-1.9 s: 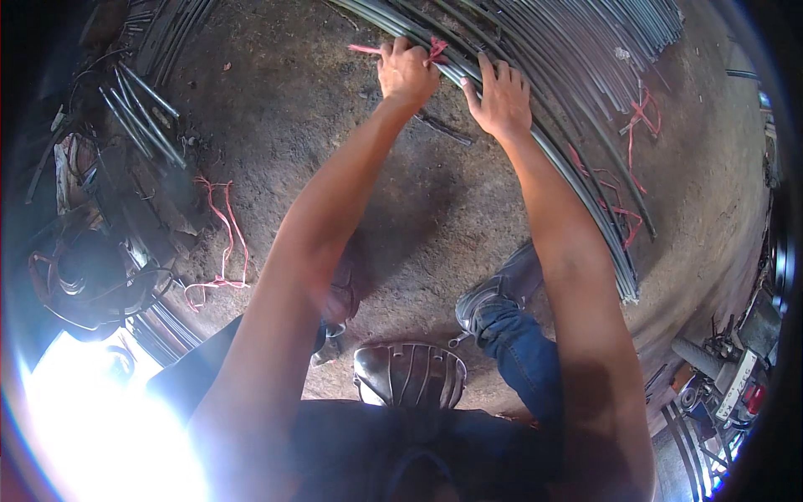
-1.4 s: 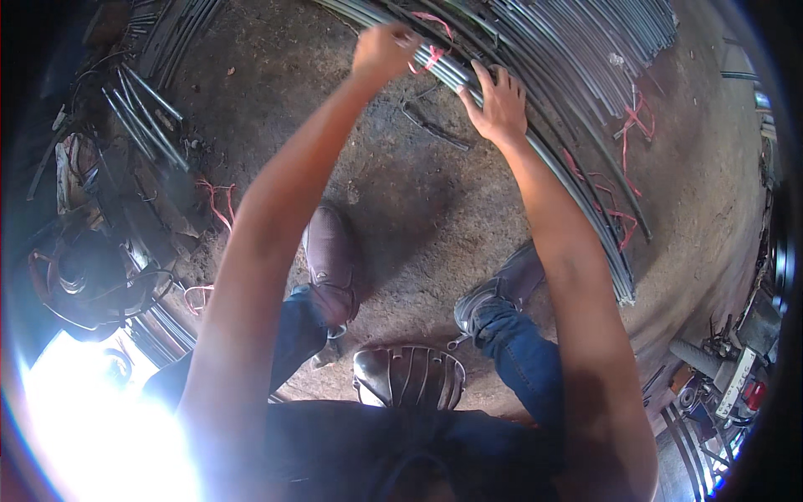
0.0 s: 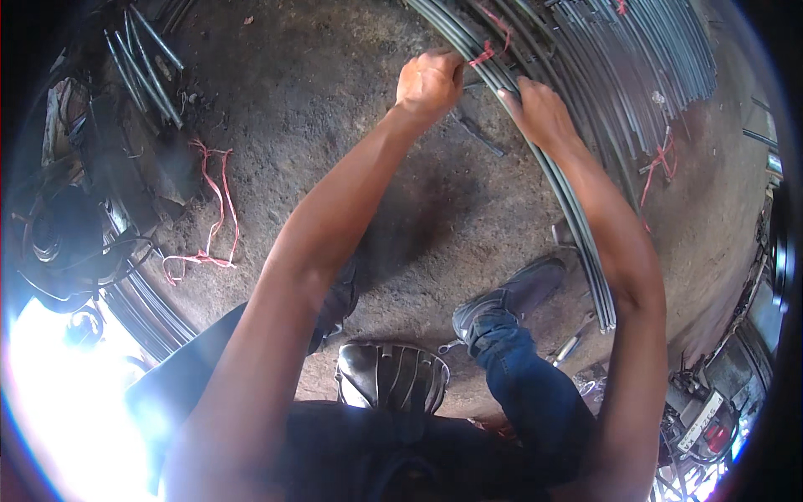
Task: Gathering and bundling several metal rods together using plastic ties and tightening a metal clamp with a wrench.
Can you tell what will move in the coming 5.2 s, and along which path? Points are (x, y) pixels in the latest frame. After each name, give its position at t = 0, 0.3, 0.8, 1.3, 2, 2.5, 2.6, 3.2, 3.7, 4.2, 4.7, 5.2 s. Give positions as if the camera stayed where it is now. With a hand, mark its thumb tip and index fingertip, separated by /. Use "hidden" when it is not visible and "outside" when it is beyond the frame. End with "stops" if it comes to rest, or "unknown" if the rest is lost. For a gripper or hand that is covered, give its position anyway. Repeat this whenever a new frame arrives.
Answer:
bundle of long metal rods: (499, 78) (489, 71) (527, 113) (533, 108) (531, 111) (527, 111) (525, 109) (536, 127) stops
red plastic tie string: (483, 54) (476, 54) (444, 64) (465, 65) (481, 58) (481, 66) (483, 69) (451, 57) (718, 74) hidden hidden hidden
left hand: (457, 66)/(461, 59) (443, 51)/(433, 26) (428, 99)/(413, 73) (437, 102)/(419, 77) (478, 88)/(467, 72) (480, 72)/(473, 63) (474, 78)/(468, 68) (330, 41)/(309, 36) (688, 66)/(698, 29) unknown
right hand: (504, 95)/(521, 88) (503, 80)/(508, 54) (486, 68)/(473, 60) (494, 70)/(502, 66) outside (502, 62)/(494, 44) (496, 64)/(498, 51) (690, 84)/(675, 78) (646, 414)/(645, 399) (608, 478)/(607, 463) (655, 416)/(654, 399) (612, 321)/(609, 316)

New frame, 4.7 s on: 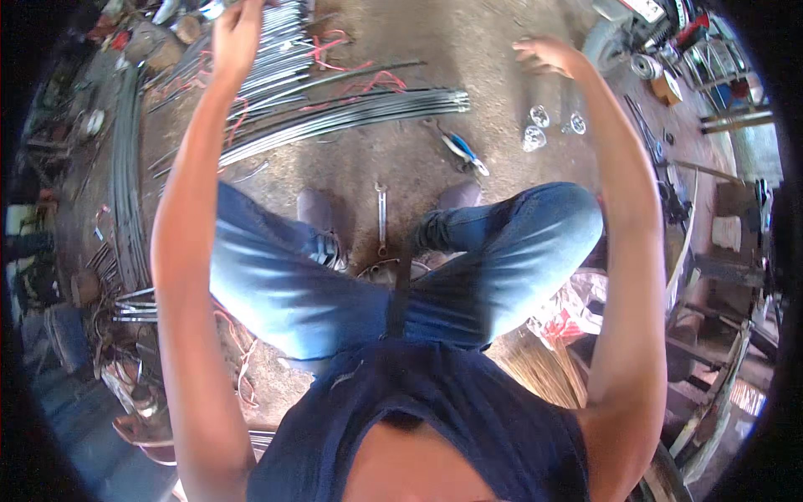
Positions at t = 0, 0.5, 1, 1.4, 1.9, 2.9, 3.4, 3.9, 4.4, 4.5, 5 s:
long metal rod with threaded end and nut: hidden (375, 128) (357, 121) (320, 90) (324, 144) (255, 117) (293, 77) (336, 81) (331, 92) (330, 92) (337, 91)
left hand: outside/(270, 16) (250, 0)/(299, 5) (292, 40)/(292, 38) (441, 77)/(436, 57) (463, 140)/(458, 130) (428, 48)/(423, 30) (419, 47)/(422, 32) (430, 93)/(429, 80) (424, 104)/(426, 89) (430, 103)/(431, 90) (434, 105)/(434, 96)
right hand: (513, 44)/(512, 49) (483, 100)/(482, 103) (470, 81)/(465, 85) (476, 68)/(475, 62) (478, 132)/(478, 131) (386, 216)/(383, 210) (419, 174)/(422, 172) (460, 127)/(464, 115) (462, 127)/(459, 115) (465, 130)/(462, 119) (456, 108)/(460, 107)

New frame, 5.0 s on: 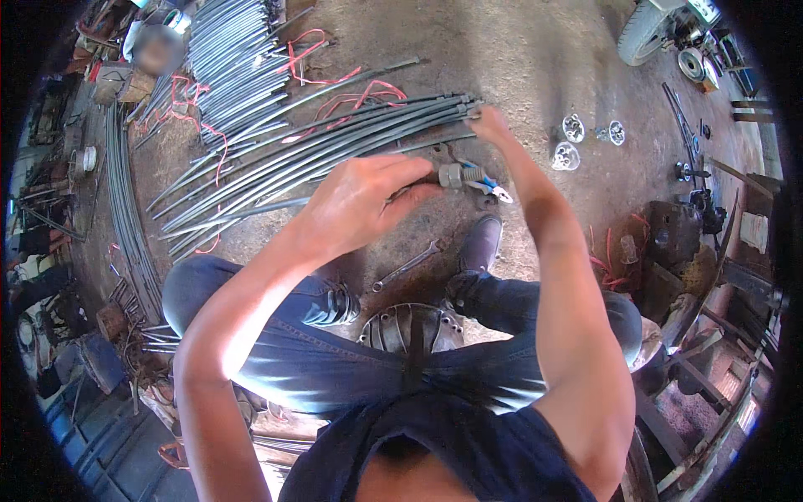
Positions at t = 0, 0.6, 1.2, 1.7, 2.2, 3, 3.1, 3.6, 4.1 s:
long metal rod with threaded end and nut: (282, 205) (229, 243) (152, 284) (191, 246) (244, 268) (368, 331) (376, 330) (373, 323) (428, 321)
silver wrench: (408, 265) (408, 265) (396, 271) (426, 231) (594, 319) (598, 367) (595, 365) (593, 361) (592, 353)
left hand: (423, 196)/(424, 178) (401, 191)/(392, 175) (301, 183)/(285, 132) (378, 183)/(347, 157) (480, 238)/(452, 205) (589, 341)/(580, 311) (584, 341)/(576, 313) (575, 332)/(578, 293) (540, 349)/(560, 352)
right hand: (466, 118)/(471, 115) (421, 177)/(437, 147) (422, 256)/(415, 248) (423, 234)/(424, 229) (593, 327)/(591, 295) (588, 376)/(592, 352) (583, 374)/(585, 353) (582, 370)/(588, 351) (581, 350)/(571, 352)

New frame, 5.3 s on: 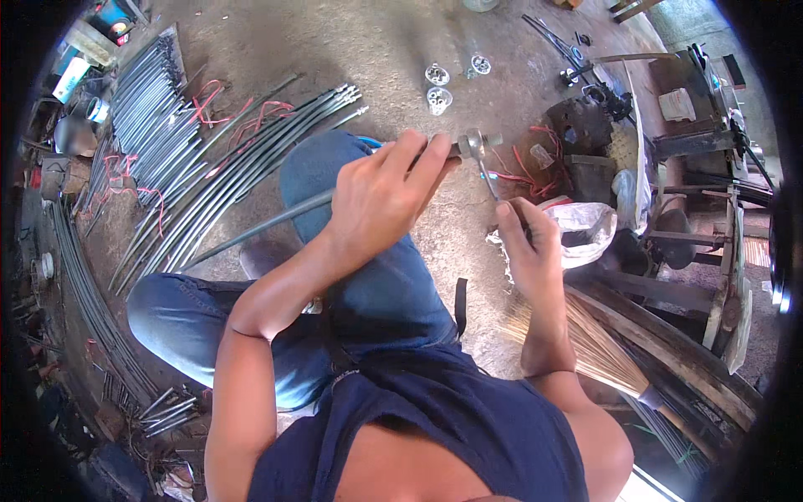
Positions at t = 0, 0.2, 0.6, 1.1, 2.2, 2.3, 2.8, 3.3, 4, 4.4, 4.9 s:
long metal rod with threaded end and nut: (301, 208) (296, 212) (289, 207) (263, 184) (254, 132) (252, 131) (251, 138) (234, 155) (261, 187) (314, 235) (323, 263)
silver wrench: (486, 178) (487, 176) (484, 163) (473, 109) (451, 77) (451, 79) (449, 81) (452, 85) (466, 114) (471, 104) (486, 112)
left hand: (441, 167)/(442, 142) (439, 166)/(441, 139) (433, 169)/(440, 140) (422, 124)/(421, 98) (88, 121)/(109, 111) (88, 116)/(110, 109) (84, 140)/(100, 133) (57, 184)/(73, 175) (112, 214)/(109, 222) (130, 188)/(126, 181) (122, 189)/(115, 191)
right hand: (496, 207)/(496, 217) (495, 202)/(492, 212) (480, 176)/(487, 175) (468, 128)/(471, 83) (415, 14)/(407, 24) (414, 16)/(407, 26) (404, 25)/(408, 38) (403, 22)/(409, 37) (444, 73)/(444, 84) (449, 55)/(448, 66) (469, 60)/(468, 71)

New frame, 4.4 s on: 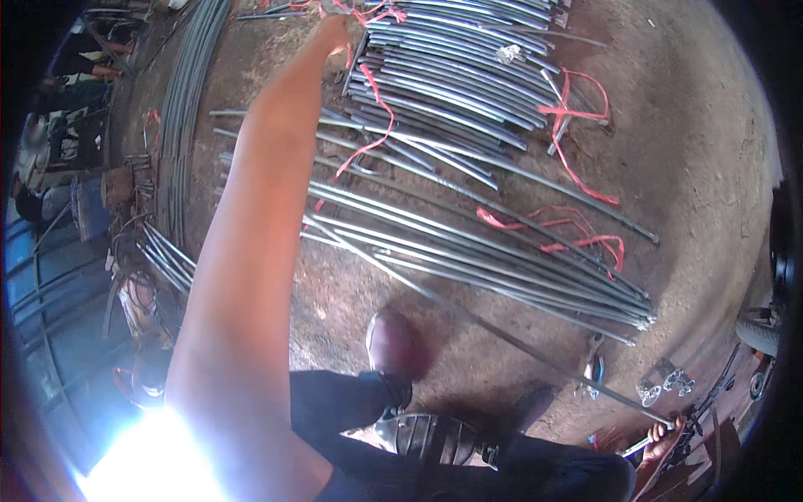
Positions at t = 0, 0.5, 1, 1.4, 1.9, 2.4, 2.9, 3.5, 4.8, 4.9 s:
red plastic tie string: hidden hidden (237, 60) hidden hidden outside outside outside outside outside
long metal rod with threaded end and nut: (470, 314) (447, 331) (485, 275) (614, 411) outside outside outside outside outside outside
silver wrench: (640, 444) (635, 449) (652, 439) (658, 497) outside outside outside outside outside outside
grey cloth rag: hidden (331, 1) (289, 67) hidden outside outside outside outside outside outside
left hand: (342, 26)/(344, 10) (330, 15)/(318, 7) (256, 32)/(280, 38) unknown
right hand: (683, 402)/(674, 406) (680, 412)/(671, 415) (698, 414)/(691, 411) unknown

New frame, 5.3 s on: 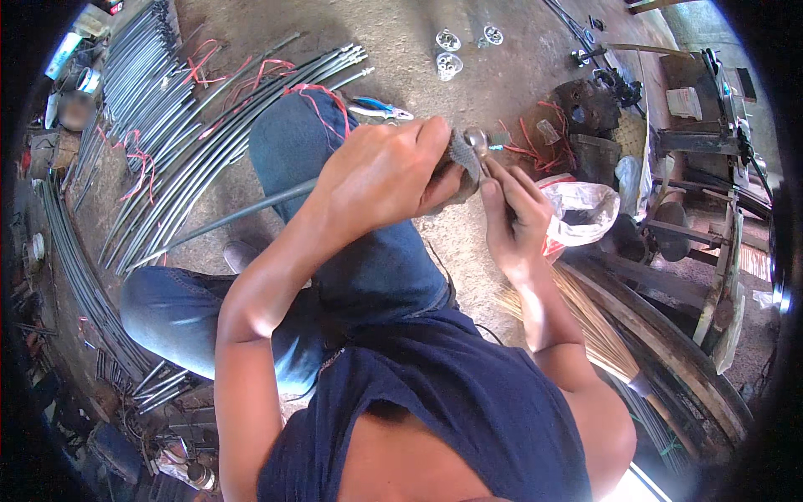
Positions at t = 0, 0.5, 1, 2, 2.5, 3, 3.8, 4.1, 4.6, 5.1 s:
red plastic tie string: (321, 99) (310, 100) (304, 101) (290, 111) (310, 115) (312, 119) (316, 116) (312, 113) (323, 112) (308, 117)
long metal rod with threaded end and nut: (291, 193) (278, 196) (268, 195) (258, 202) (261, 203) (268, 196) (271, 194) (271, 192) (285, 187) (274, 194)
silver wrench: (484, 166) (476, 156) (454, 95) (495, 191) (448, 68) (459, 161) (451, 66) (445, 28) (524, 219) (498, 163)
grey cloth rag: (460, 163) (449, 165) (436, 158) (419, 152) (431, 159) (428, 156) (431, 153) (430, 146) (444, 144) (427, 148)
left hand: (454, 166)/(425, 146) (442, 166)/(418, 145) (424, 160)/(400, 142) (409, 141)/(381, 129) (426, 145)/(396, 134) (426, 142)/(399, 131) (424, 143)/(396, 129) (424, 139)/(398, 127) (429, 145)/(404, 131) (421, 144)/(395, 129)
right hand: (485, 180)/(487, 156) (466, 177)/(474, 151) (422, 58)/(438, 50) (525, 272)/(519, 252) (445, 37)/(417, 18) (635, 236)/(558, 89) (447, 27)/(407, 13) unknown

